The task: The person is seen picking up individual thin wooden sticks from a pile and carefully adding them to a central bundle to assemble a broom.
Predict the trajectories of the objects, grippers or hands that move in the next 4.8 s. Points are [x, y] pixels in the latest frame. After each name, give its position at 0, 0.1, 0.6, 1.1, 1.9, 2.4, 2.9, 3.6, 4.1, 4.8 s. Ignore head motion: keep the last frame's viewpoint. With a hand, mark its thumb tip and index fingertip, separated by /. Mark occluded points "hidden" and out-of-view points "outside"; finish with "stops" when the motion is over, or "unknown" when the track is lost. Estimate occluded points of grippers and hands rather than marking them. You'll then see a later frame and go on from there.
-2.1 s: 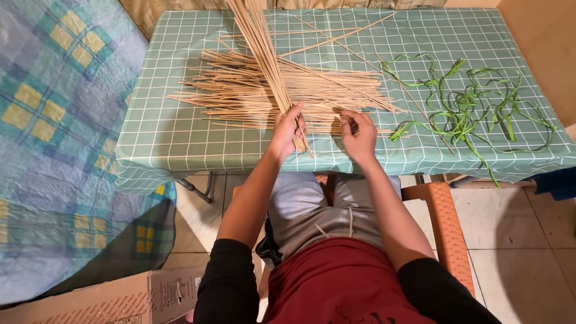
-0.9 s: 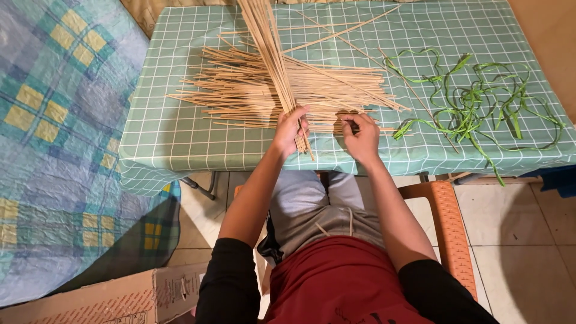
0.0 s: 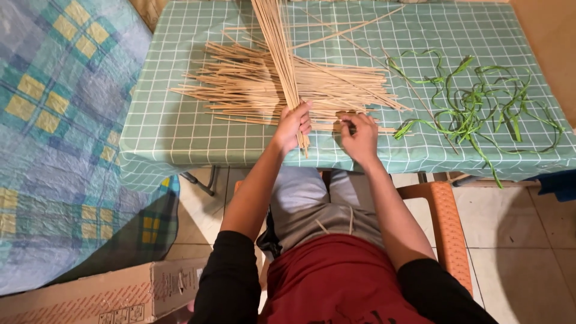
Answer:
bundle of thin wooden sticks: [284, 70] [284, 70] [282, 69] [278, 68] [273, 65] [269, 64] [269, 65] [273, 65] [272, 59] [270, 55]
thin wooden stick: hidden hidden hidden [326, 78] [269, 83] [276, 82] [272, 72] hidden hidden hidden
left hand: [311, 102]/[302, 112] [310, 100]/[302, 112] [310, 100]/[299, 114] [306, 97]/[298, 116] [299, 89]/[303, 108] [294, 89]/[299, 115] [294, 91]/[300, 114] [302, 97]/[302, 120] [306, 97]/[302, 118] [301, 95]/[312, 109]
right hand: [342, 126]/[340, 120] [336, 131]/[334, 123] [348, 116]/[343, 116] [364, 111]/[355, 95] [311, 138]/[310, 130] [321, 156]/[323, 147] [317, 157]/[322, 150] [317, 156]/[321, 144] [381, 102]/[382, 97] [382, 112]/[375, 115]

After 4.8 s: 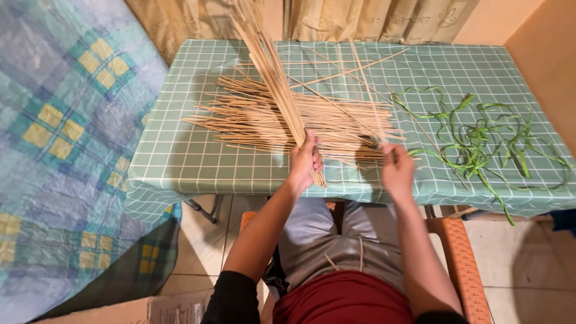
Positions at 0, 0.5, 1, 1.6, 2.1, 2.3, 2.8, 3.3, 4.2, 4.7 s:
bundle of thin wooden sticks: [280, 93] [286, 95] [281, 98] [278, 101] [285, 101] [286, 102] [289, 100] [288, 99] [285, 102] [275, 105]
thin wooden stick: [370, 97] [294, 105] [290, 116] [288, 116] hidden hidden hidden hidden hidden hidden
thin wooden stick: hidden hidden hidden hidden hidden hidden hidden [336, 125] [301, 126] [295, 123]
left hand: [308, 130]/[319, 143] [326, 136]/[320, 145] [308, 130]/[310, 151] [304, 129]/[307, 149] [314, 130]/[313, 152] [315, 130]/[314, 153] [316, 131]/[316, 152] [316, 131]/[316, 153] [321, 136]/[323, 149] [310, 134]/[314, 151]
right hand: [387, 148]/[381, 150] [328, 184]/[327, 165] [324, 211]/[321, 173] [321, 211]/[322, 186] [314, 188]/[324, 180] [350, 159]/[351, 159] [371, 155]/[370, 157] [371, 157]/[364, 150] [323, 163]/[320, 154] [335, 173]/[335, 155]

